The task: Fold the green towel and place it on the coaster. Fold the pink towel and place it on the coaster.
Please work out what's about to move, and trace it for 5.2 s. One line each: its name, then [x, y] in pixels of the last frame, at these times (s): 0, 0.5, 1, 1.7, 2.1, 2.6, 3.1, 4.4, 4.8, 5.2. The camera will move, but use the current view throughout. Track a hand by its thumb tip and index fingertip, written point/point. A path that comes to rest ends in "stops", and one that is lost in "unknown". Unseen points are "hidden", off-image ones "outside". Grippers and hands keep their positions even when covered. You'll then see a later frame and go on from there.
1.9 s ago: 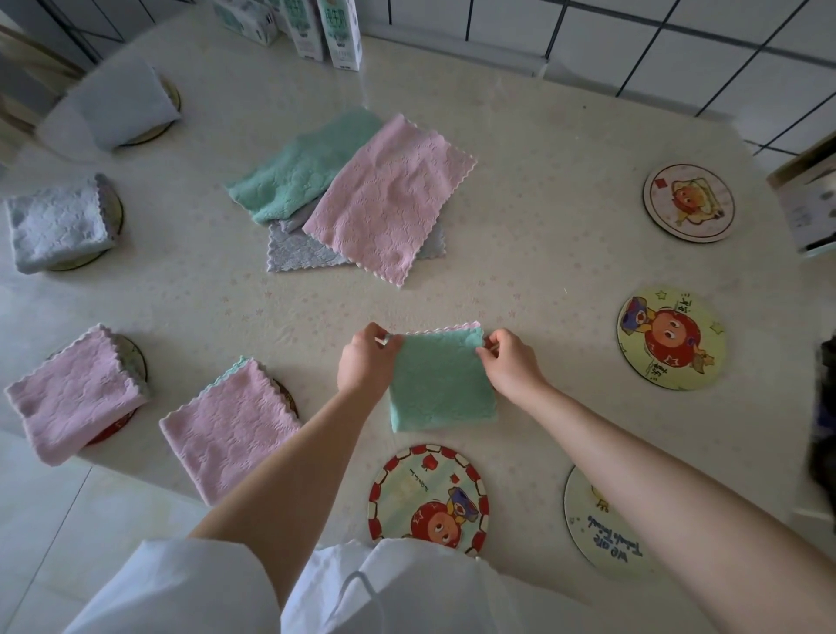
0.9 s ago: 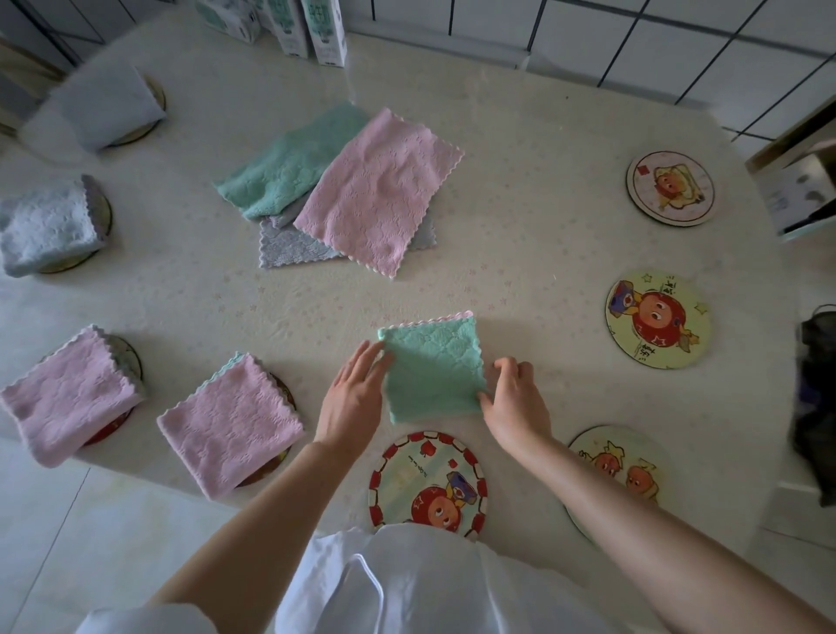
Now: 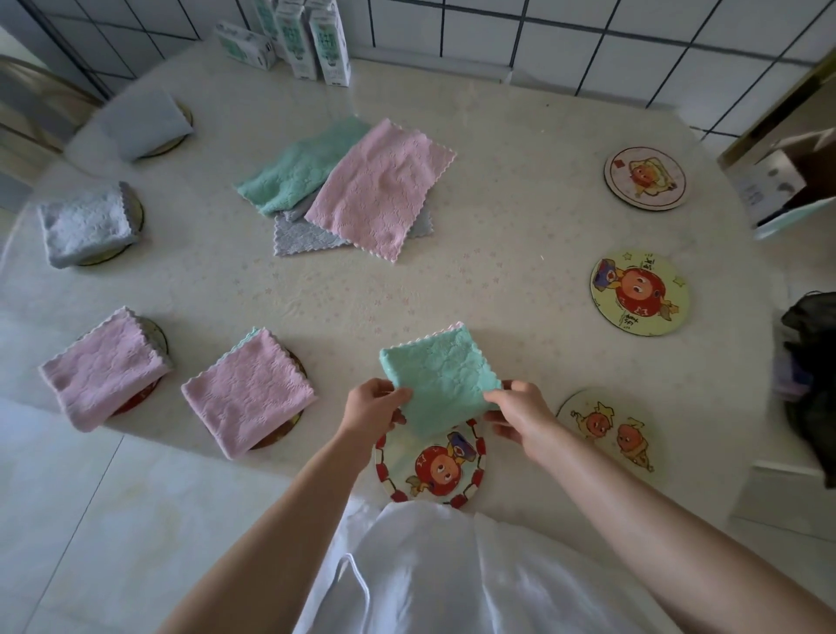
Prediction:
folded green towel with pink lining: [440, 380] [429, 449] stops
pink and green two-sided towel: [381, 188] [381, 188] [381, 188] [381, 188] [379, 184] [377, 168] [375, 149] [595, 237] [564, 344] [565, 340]
left hand: [406, 394]/[401, 395] [393, 475]/[389, 476] [374, 441]/[365, 442] [341, 278]/[345, 265] [339, 251]/[353, 231] [353, 242]/[352, 224] [318, 179]/[322, 175] [501, 279]/[508, 254] [492, 424]/[503, 406] [471, 393]/[482, 385]
right hand: [487, 396]/[486, 389] [480, 463]/[478, 451] [478, 459]/[487, 452] [434, 284]/[431, 281] [387, 260]/[392, 250] [382, 204]/[386, 208] [410, 124]/[413, 121] [739, 257]/[734, 240] [672, 417]/[657, 405] [674, 383]/[676, 375]

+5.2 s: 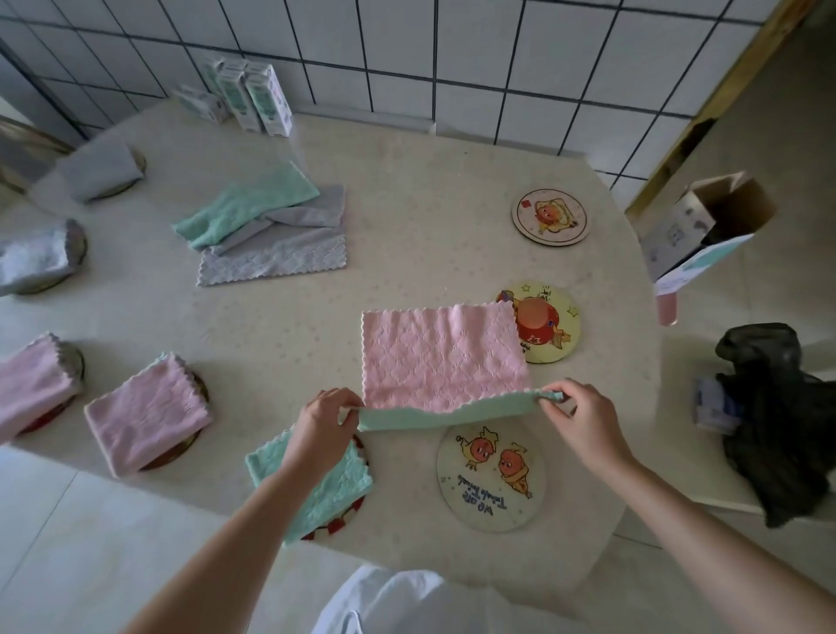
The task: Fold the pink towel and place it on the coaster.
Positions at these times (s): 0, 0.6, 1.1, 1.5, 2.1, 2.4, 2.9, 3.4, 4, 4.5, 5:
pink and green two-sided towel: [447, 366] [446, 343] [444, 339] [443, 338] [443, 334] [442, 338] [443, 334] [439, 347] [450, 402] [438, 358] [439, 358]
left hand: [349, 416]/[360, 408] [355, 338]/[362, 333] [353, 326]/[357, 323] [351, 319]/[351, 318] [441, 417]/[440, 370] [396, 426]/[386, 389] [391, 410]/[370, 365] [451, 430]/[449, 381] [427, 451]/[441, 427] [411, 360]/[405, 388] [412, 361]/[403, 391]
right hand: [542, 407]/[544, 400] [525, 317]/[524, 318] [517, 310]/[518, 314] [513, 301]/[522, 310] [516, 387]/[469, 355] [545, 397]/[499, 365] [543, 400]/[510, 373] [470, 412]/[458, 398] [526, 432]/[477, 411] [477, 354]/[482, 369] [465, 349]/[475, 360]

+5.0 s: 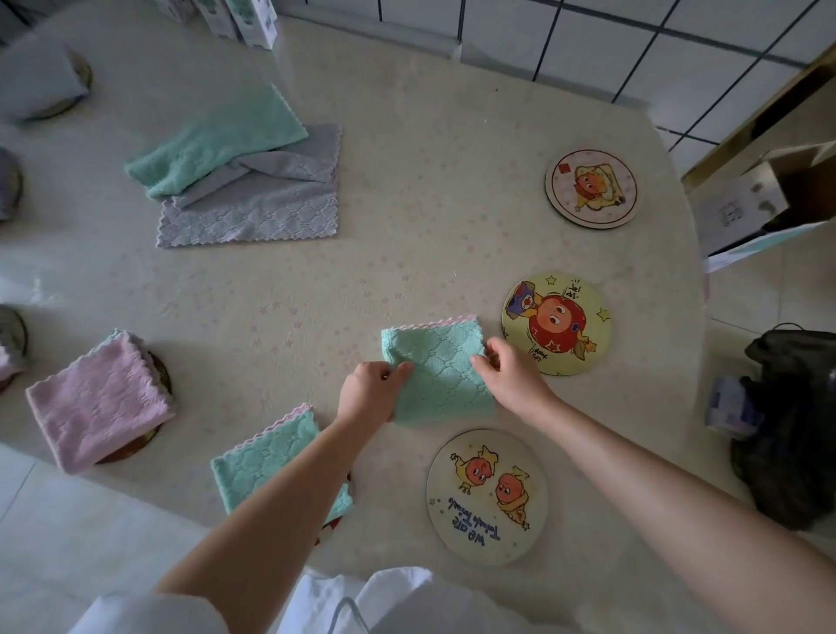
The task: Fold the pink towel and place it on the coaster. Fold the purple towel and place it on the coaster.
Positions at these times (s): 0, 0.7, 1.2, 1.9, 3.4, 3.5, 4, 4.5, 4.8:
pink and green two-sided towel: [439, 370] [439, 369] [440, 370] [441, 381] [482, 482] [483, 485] [469, 489] stops
left hand: [407, 363]/[394, 396] [405, 361]/[394, 389] [427, 388]/[424, 341] [411, 356]/[401, 328] [433, 477]/[432, 464] [422, 469]/[429, 454] [307, 315]/[312, 301] [226, 258]/[242, 233] [224, 254]/[236, 236]
right hand: [471, 356]/[482, 368] [474, 354]/[485, 360] [462, 395]/[493, 354] [476, 396]/[499, 388] [543, 512]/[558, 492] [558, 505]/[558, 481] [444, 322]/[432, 314] [353, 244]/[328, 225] [347, 252]/[324, 235]

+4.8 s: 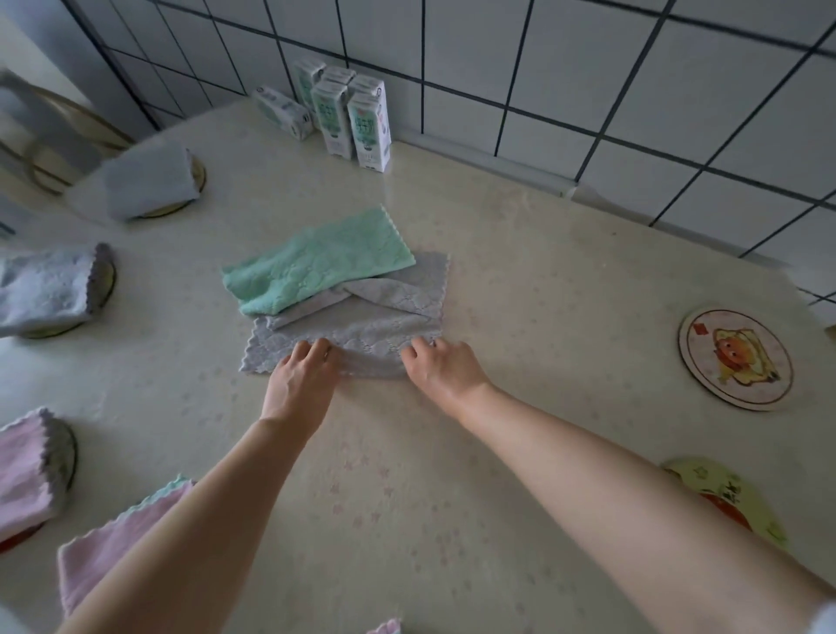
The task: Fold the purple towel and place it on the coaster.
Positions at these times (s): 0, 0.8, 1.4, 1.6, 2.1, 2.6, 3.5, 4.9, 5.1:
purple and gray two-sided towel: [355, 323] [353, 217] [575, 455] [595, 510] [611, 554] [582, 501] [558, 474] [573, 487] [570, 483]
left hand: [312, 387]/[328, 367] [241, 186]/[269, 176] [476, 511]/[496, 473] [520, 609]/[533, 574] outside [470, 498]/[478, 500] [452, 444]/[450, 451] [540, 615]/[493, 551] [531, 600]/[479, 539]
right hand: [452, 402]/[429, 381] [475, 145]/[480, 131] [748, 510]/[722, 491] [771, 600]/[748, 588] outside [706, 453]/[696, 456] [653, 407]/[658, 419] [724, 548]/[690, 526] [715, 542]/[696, 538]

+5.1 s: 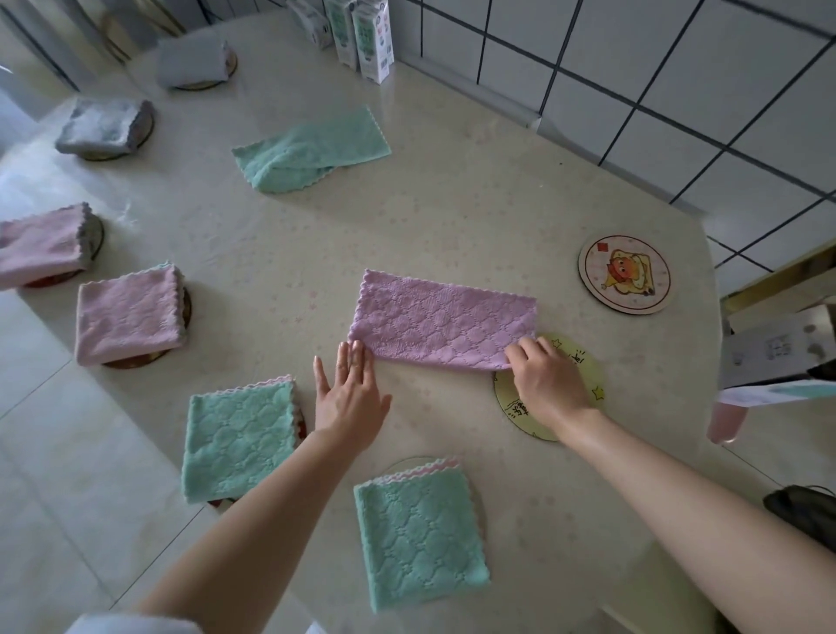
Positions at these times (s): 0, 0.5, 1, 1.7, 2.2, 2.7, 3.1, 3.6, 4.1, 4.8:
purple and gray two-sided towel: [444, 322] [418, 372] [420, 425] [414, 373] [414, 373] [414, 372] [415, 373] [413, 375] [442, 368] [555, 384]
left hand: [390, 387]/[363, 340] [436, 431]/[437, 419] [375, 470]/[398, 443] [378, 381]/[374, 403] [378, 375]/[365, 402] [375, 372]/[359, 349] [382, 372]/[376, 330] [371, 352]/[366, 333] [396, 354]/[393, 354] [512, 369]/[513, 364]
right hand: [541, 383]/[524, 373] [434, 446]/[429, 444] [507, 451]/[457, 428] [451, 375]/[470, 393] [458, 371]/[477, 385] [447, 367]/[466, 381] [449, 391]/[481, 386] [449, 400]/[458, 400] [479, 386]/[484, 383] [600, 392]/[602, 392]

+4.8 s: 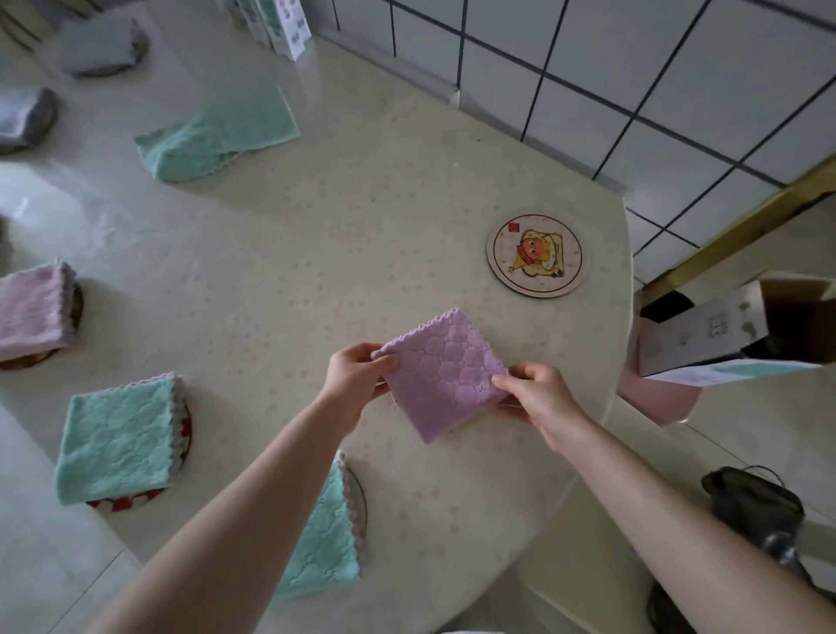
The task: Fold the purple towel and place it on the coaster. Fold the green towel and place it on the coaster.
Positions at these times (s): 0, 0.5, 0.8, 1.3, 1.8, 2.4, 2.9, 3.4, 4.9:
purple and gray two-sided towel: [443, 374] [443, 379] [442, 378] [446, 378] [455, 369] [449, 382] [463, 391] stops
green towel: [217, 136] [217, 136] [217, 136] [217, 136] [217, 136] [217, 136] [217, 136] [219, 133] [308, 272]
left hand: [397, 360]/[397, 354] [395, 364]/[393, 361] [391, 386]/[389, 375] [395, 408]/[387, 406] [382, 359]/[384, 356] [366, 337]/[364, 336] [281, 254]/[282, 250] [206, 171]/[203, 146] [227, 261]/[219, 246]
right hand: [491, 381]/[493, 380] [497, 388]/[503, 392] [495, 357]/[496, 354] [492, 343]/[486, 340] [507, 371]/[503, 362] [506, 394]/[511, 391] [403, 231]/[403, 234] [318, 144]/[307, 140] [333, 203]/[327, 190]

